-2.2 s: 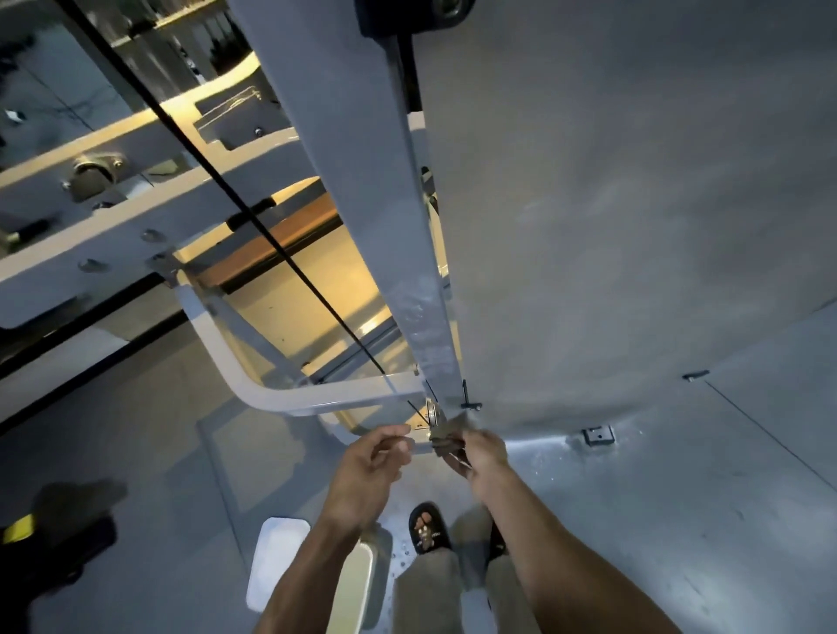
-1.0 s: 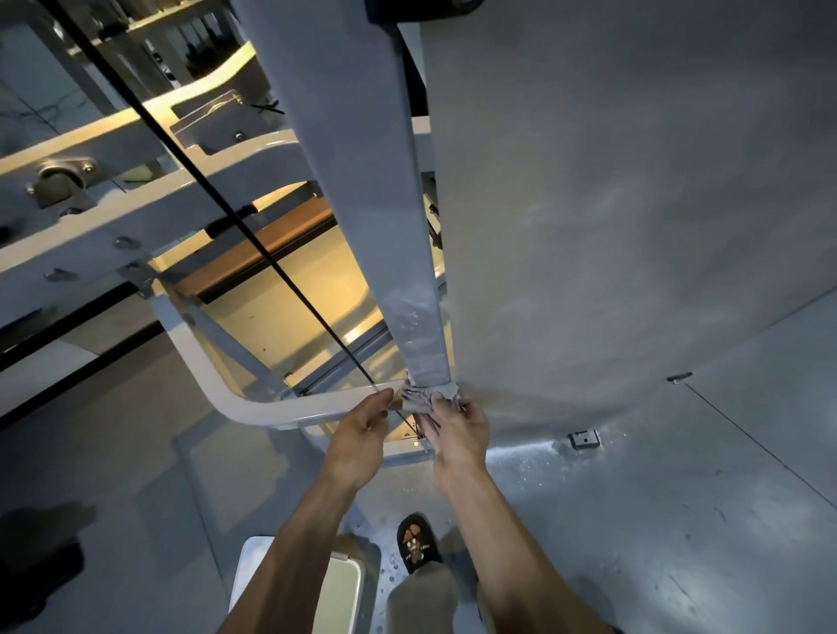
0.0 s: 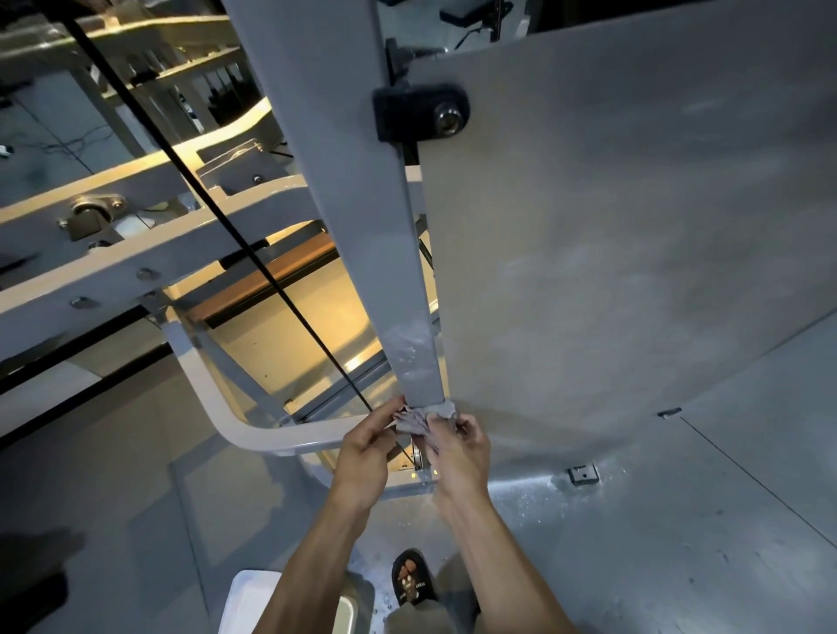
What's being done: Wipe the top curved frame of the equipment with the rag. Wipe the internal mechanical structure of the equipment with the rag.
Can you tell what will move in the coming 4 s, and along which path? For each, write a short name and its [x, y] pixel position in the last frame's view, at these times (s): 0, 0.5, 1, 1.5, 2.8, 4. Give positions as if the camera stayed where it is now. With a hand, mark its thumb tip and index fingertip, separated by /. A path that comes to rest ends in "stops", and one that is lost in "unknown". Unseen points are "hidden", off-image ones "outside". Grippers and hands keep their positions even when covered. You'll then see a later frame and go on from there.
small grey-lilac cleaning rag: [422, 418] [418, 404] [413, 394] [406, 377] [369, 284] outside
left hand: [390, 436]/[408, 399] [373, 423]/[390, 383] [362, 397]/[381, 363] [358, 384]/[382, 356] [328, 317]/[359, 283] [237, 170]/[293, 117]
right hand: [425, 418]/[436, 420] [422, 403]/[431, 408] [416, 391]/[427, 399] [414, 372]/[426, 381] [387, 289]/[396, 289] unknown

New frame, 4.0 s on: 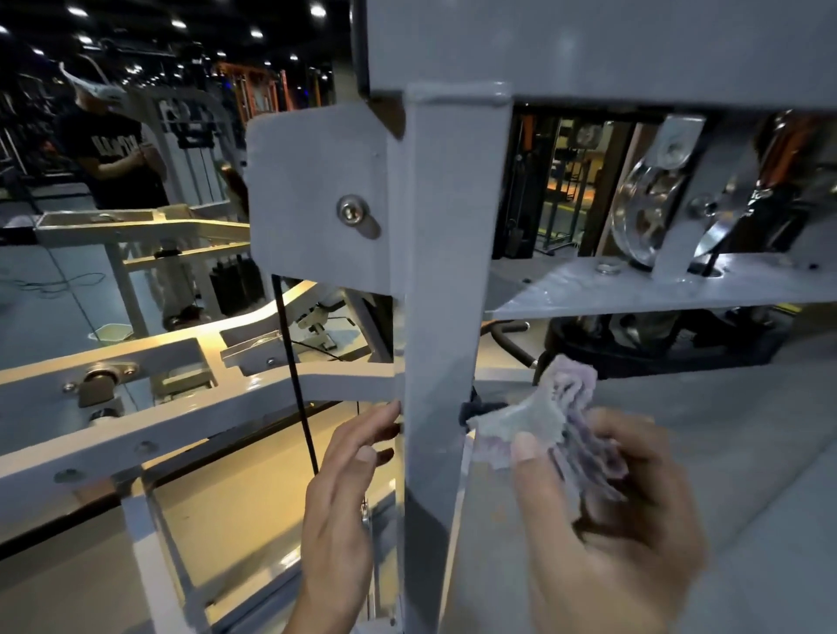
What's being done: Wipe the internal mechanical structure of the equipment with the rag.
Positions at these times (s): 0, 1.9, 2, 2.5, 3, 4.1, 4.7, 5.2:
small grey-lilac cleaning rag: [552, 425] [413, 41] [429, 70] outside outside [293, 14] outside outside
left hand: [375, 438]/[401, 400] [278, 191]/[310, 101] [272, 157]/[305, 75] outside outside [368, 94]/outside [370, 131]/outside outside
right hand: [505, 447]/[551, 439] [457, 49]/outside [453, 67]/[420, 33] outside outside [305, 9]/outside unknown

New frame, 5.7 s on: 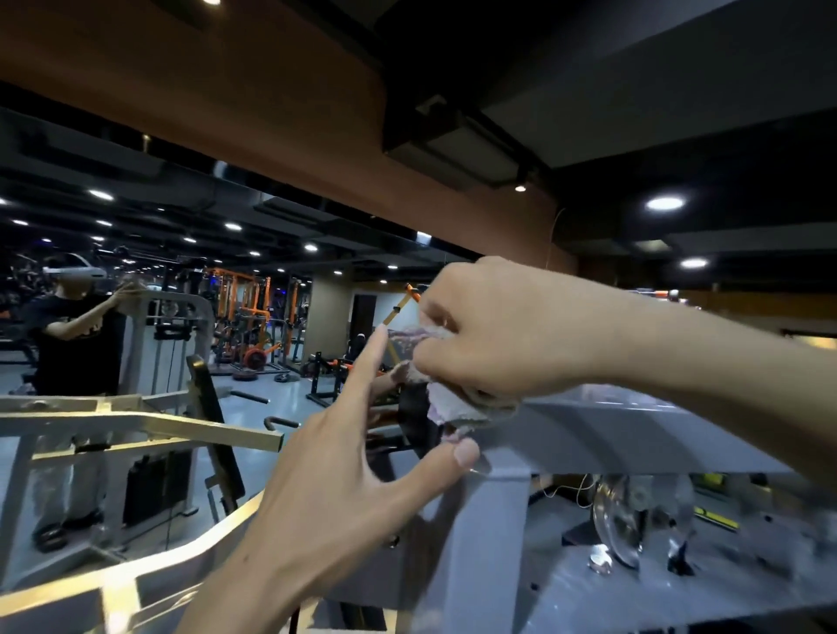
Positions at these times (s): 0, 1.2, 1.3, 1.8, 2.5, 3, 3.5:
small grey-lilac cleaning rag: [451, 390] [413, 356] [453, 359] [477, 370] [616, 379] [605, 382] [449, 375]
left hand: [475, 466]/[389, 303] [473, 447]/[442, 371] [469, 463]/[428, 339] [466, 458]/[427, 345] [464, 452]/[428, 349] [462, 456]/[425, 352] [462, 447]/[427, 351]
right hand: [414, 345]/[473, 351] [396, 348]/[439, 376] [433, 349]/[477, 383] [440, 340]/[497, 358] [561, 366]/[603, 382] [560, 366]/[600, 377] [407, 351]/[461, 368]

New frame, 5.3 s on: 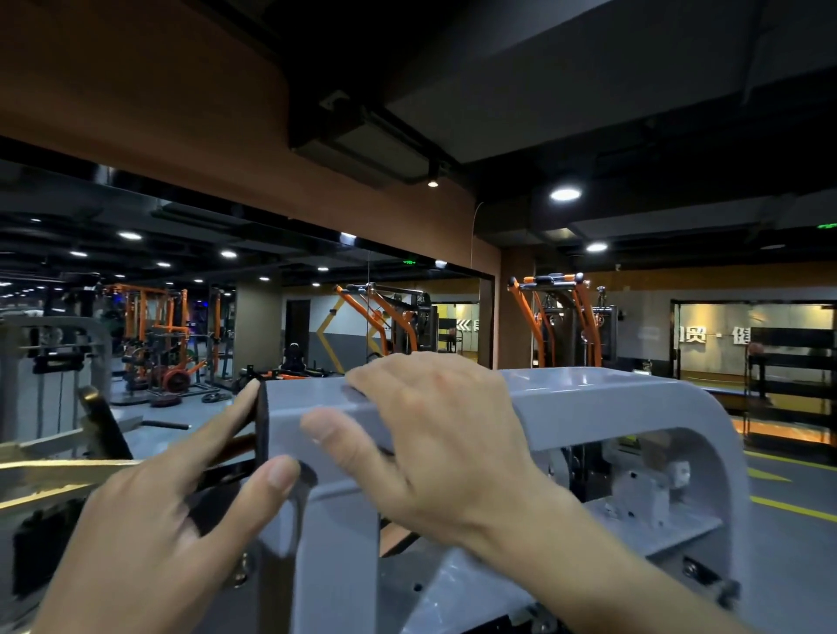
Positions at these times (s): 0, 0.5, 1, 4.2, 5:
small grey-lilac cleaning rag: hidden [498, 373] [501, 374] hidden [621, 366]
right hand: [319, 394]/[361, 408] [479, 394]/[460, 346] [539, 410]/[498, 362] unknown

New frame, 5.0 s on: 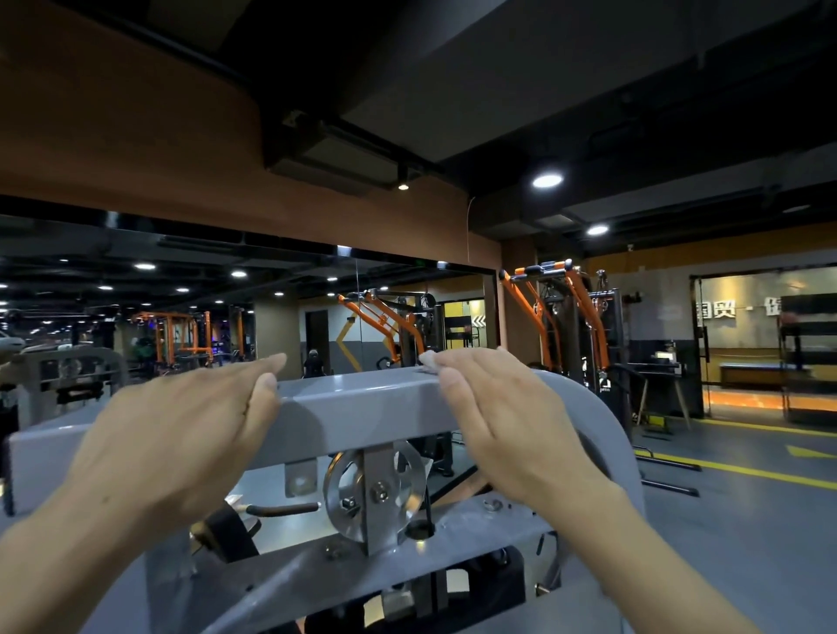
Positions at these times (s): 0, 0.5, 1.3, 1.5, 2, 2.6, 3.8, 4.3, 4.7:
small grey-lilac cleaning rag: [430, 361] [427, 361] [422, 362] [490, 357] [438, 360] [606, 387] [564, 383] [581, 408] [637, 435]
right hand: [453, 366]/[428, 361] [422, 353]/[411, 386] [430, 332]/[417, 359] [479, 317]/[488, 356] [457, 392]/[435, 355] [628, 413]/[593, 371] [553, 375]/[537, 394] [579, 376]/[549, 382] [657, 473]/[640, 421]

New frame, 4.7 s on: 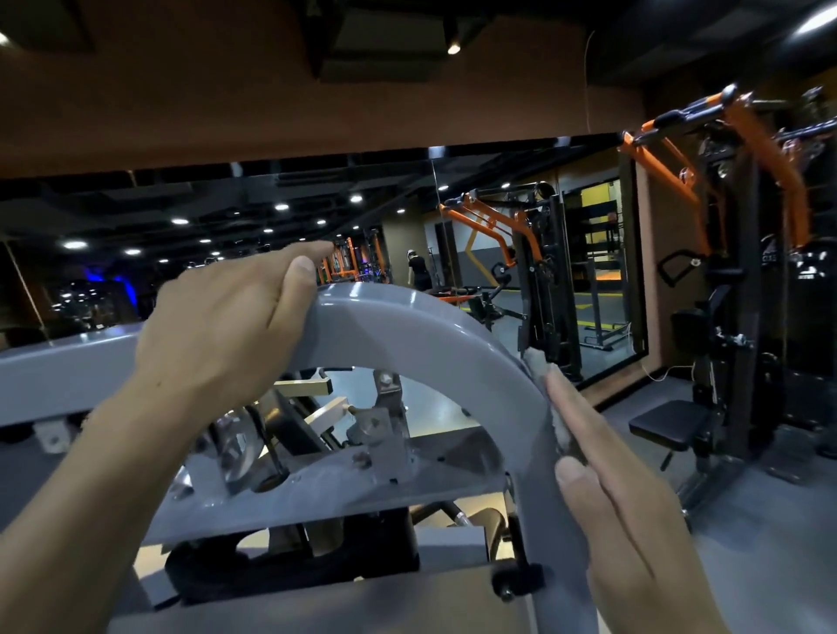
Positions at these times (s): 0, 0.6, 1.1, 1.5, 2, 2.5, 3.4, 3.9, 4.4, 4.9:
small grey-lilac cleaning rag: [547, 390] [520, 366] [488, 330] [531, 474] [513, 457] [433, 484] [410, 495] [425, 466] [436, 472] [447, 477]
left hand: [300, 254]/[334, 232] [293, 254]/[328, 239] [290, 253]/[325, 236] [276, 292]/[307, 257] [263, 369]/[305, 306] [311, 542]/[347, 495] [325, 556]/[350, 476] stops
right hand: [570, 454]/[555, 367] [535, 417]/[526, 342] [483, 414]/[459, 346] [540, 553]/[495, 509] [523, 545]/[485, 482] [455, 548]/[428, 469] [405, 589]/[396, 446] [435, 571]/[416, 447] [425, 508]/[435, 473] [475, 547]/[438, 467]

